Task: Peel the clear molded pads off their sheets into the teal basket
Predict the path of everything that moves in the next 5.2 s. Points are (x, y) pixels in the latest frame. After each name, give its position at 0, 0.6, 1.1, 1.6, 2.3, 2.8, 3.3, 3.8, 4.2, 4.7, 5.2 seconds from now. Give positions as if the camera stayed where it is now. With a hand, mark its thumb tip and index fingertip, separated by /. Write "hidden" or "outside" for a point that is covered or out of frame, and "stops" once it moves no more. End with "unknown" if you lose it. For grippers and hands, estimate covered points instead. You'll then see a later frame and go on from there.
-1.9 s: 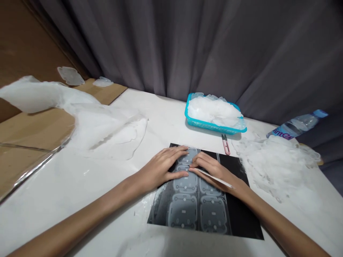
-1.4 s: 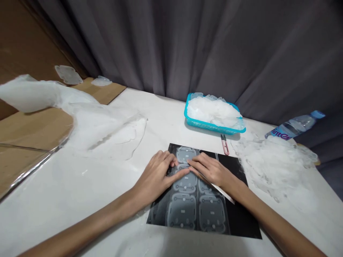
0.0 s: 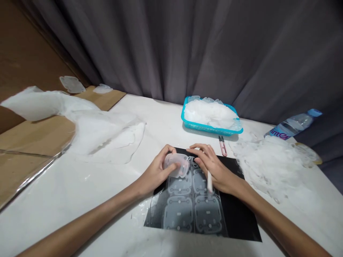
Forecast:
white flat stick tool: (209, 177) (198, 183) (207, 167) (207, 182) (205, 192) (203, 191) (202, 189) (209, 184) (207, 186) (210, 186) (211, 186)
clear molded pad: (177, 165) (176, 172) (173, 165) (178, 174) (181, 175) (183, 177) (184, 177) (185, 176) (184, 176) (184, 178) (185, 179)
left hand: (183, 161)/(175, 158) (188, 166)/(186, 168) (178, 152)/(175, 156) (184, 161)/(181, 164) (186, 166)/(181, 168) (188, 168)/(184, 170) (189, 170)/(186, 175) (190, 176)/(176, 174) (190, 174)/(175, 171) (190, 175)/(178, 169) (189, 174)/(185, 171)
right hand: (196, 161)/(186, 153) (190, 168)/(190, 172) (203, 152)/(200, 146) (192, 169)/(191, 170) (195, 173)/(194, 176) (197, 170)/(194, 174) (197, 169)/(194, 173) (201, 166)/(195, 169) (197, 170)/(194, 173) (198, 169)/(197, 175) (199, 170)/(198, 176)

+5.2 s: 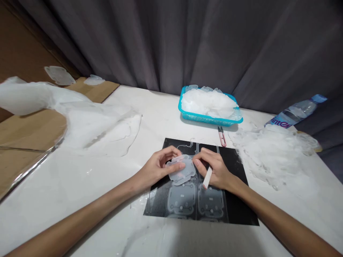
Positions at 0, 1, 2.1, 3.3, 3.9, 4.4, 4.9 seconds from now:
white flat stick tool: (208, 176) (198, 181) (223, 95) (243, 181) (238, 185) (237, 191) (260, 134)
clear molded sheet of pads: (197, 188) (197, 188) (193, 183) (195, 179) stops
clear molded pad: (181, 170) (178, 167) (205, 98) hidden hidden hidden hidden
clear molded pad: hidden hidden (206, 164) (206, 164) (206, 164) (206, 164) (227, 125)
left hand: (186, 164)/(182, 162) (181, 156)/(178, 157) (183, 182)/(191, 159) (210, 183)/(210, 153) (211, 184)/(210, 152) (210, 183)/(210, 149) (210, 184)/(205, 140)
right hand: (195, 161)/(194, 167) (191, 167)/(183, 159) (206, 97)/(204, 95) (217, 177)/(215, 177) (215, 179)/(212, 180) (215, 178)/(210, 176) (239, 123)/(233, 127)

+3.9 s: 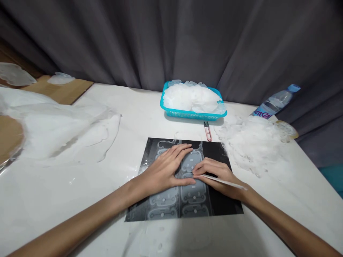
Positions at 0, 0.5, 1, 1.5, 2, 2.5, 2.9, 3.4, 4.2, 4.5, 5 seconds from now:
white flat stick tool: (221, 181) (220, 187) (240, 128) (241, 147) (217, 166) (215, 167) (217, 164) (215, 173) (213, 180) (212, 188) (222, 154)
clear molded pad: (192, 163) (192, 163) (210, 121) (188, 149) (180, 151) (158, 137) (173, 149) (173, 151) (180, 160) (179, 163) (189, 138)
left hand: (196, 183)/(195, 150) (194, 183)/(193, 147) (194, 184)/(188, 139) (192, 154)/(187, 153) (192, 152)/(188, 152) (167, 124)/(164, 128) (183, 141)/(182, 144) (181, 143)/(182, 145) (188, 147)/(190, 151) (188, 148)/(190, 152) (180, 142)/(185, 153)
right hand: (198, 178)/(195, 179) (198, 177)/(193, 176) (220, 119)/(215, 123) (211, 139)/(203, 136) (196, 152)/(193, 154) (201, 150)/(199, 153) (203, 148)/(198, 144) (200, 153)/(194, 149) (198, 164)/(193, 152) (195, 167)/(189, 161) (201, 134)/(202, 139)

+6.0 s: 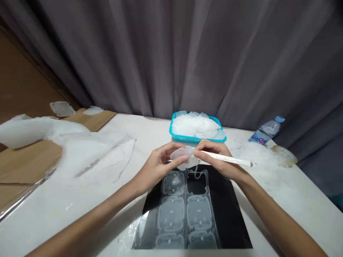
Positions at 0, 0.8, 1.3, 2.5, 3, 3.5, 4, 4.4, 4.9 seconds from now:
white flat stick tool: (226, 158) (230, 157) (230, 158) (240, 157) (239, 157) (236, 158) (231, 116) (229, 140) (225, 182)
clear molded pad: (185, 158) (190, 168) (190, 168) (193, 163) (194, 169) (194, 170) (206, 111) (212, 123) hidden
left hand: (188, 157)/(188, 150) (192, 161)/(191, 164) (191, 159)/(191, 163) (190, 159)/(184, 160) (191, 158)/(189, 165) (177, 144)/(188, 163) (189, 200)/(192, 184) (185, 203)/(192, 174) (181, 194)/(187, 166)
right hand: (196, 153)/(196, 158) (199, 153)/(203, 164) (197, 157)/(199, 161) (206, 154)/(206, 159) (202, 154)/(203, 162) (201, 158)/(202, 162) (211, 106)/(210, 111) (212, 116)/(214, 120) (201, 172)/(198, 167)

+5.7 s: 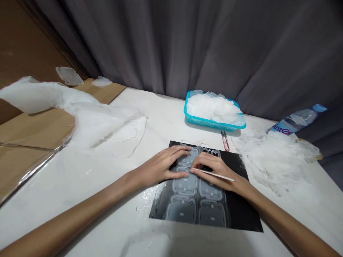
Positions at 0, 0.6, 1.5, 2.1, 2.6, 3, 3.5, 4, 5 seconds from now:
white flat stick tool: (214, 175) (212, 182) (210, 185) (222, 193) (235, 157) (225, 165) (219, 174) (213, 181) (219, 190)
clear molded pad: (186, 159) (186, 159) (186, 159) (186, 159) (192, 158) (181, 165) (180, 166) (176, 159) (179, 168)
left hand: (188, 176)/(193, 157) (189, 177)/(193, 157) (190, 175)/(190, 149) (189, 169)/(178, 180) (188, 170)/(180, 137) (188, 156)/(178, 158) (190, 160)/(186, 160) (188, 160)/(181, 152) (191, 171)/(184, 160)
right hand: (195, 172)/(194, 172) (192, 171)/(192, 177) (190, 171)/(188, 162) (200, 163)/(193, 161) (203, 160)/(197, 162) (202, 152)/(194, 152) (199, 158)/(194, 157) (191, 168)/(190, 165) (197, 168)/(194, 172)

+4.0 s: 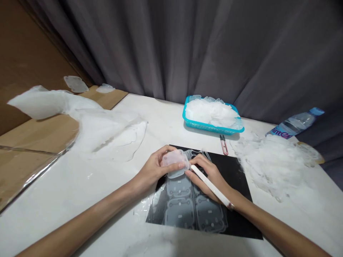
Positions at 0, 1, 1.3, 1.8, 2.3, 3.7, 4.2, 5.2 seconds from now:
white flat stick tool: (211, 186) (217, 195) (215, 181) (226, 173) (221, 181) (235, 191) (231, 195) (241, 176)
clear molded sheet of pads: (193, 191) (194, 191) (194, 190) (194, 192) (195, 189) (188, 182) stops
clear molded pad: (175, 163) (178, 172) (175, 206) (177, 185) (183, 172) hidden hidden hidden
clear molded pad: (205, 182) (205, 182) (205, 182) (205, 182) (205, 182) (205, 182) (205, 182) (210, 159)
left hand: (186, 165)/(179, 156) (189, 175)/(182, 164) (186, 221)/(186, 199) (188, 185)/(184, 180) (189, 176)/(187, 166) (206, 193)/(208, 170) (206, 193)/(208, 169) (203, 192)/(203, 155)
right hand: (189, 172)/(188, 169) (195, 172)/(192, 176) (202, 160)/(200, 165) (208, 153)/(204, 152) (193, 168)/(193, 172) (214, 187)/(210, 188) (208, 188)/(206, 187) (223, 156)/(217, 157)

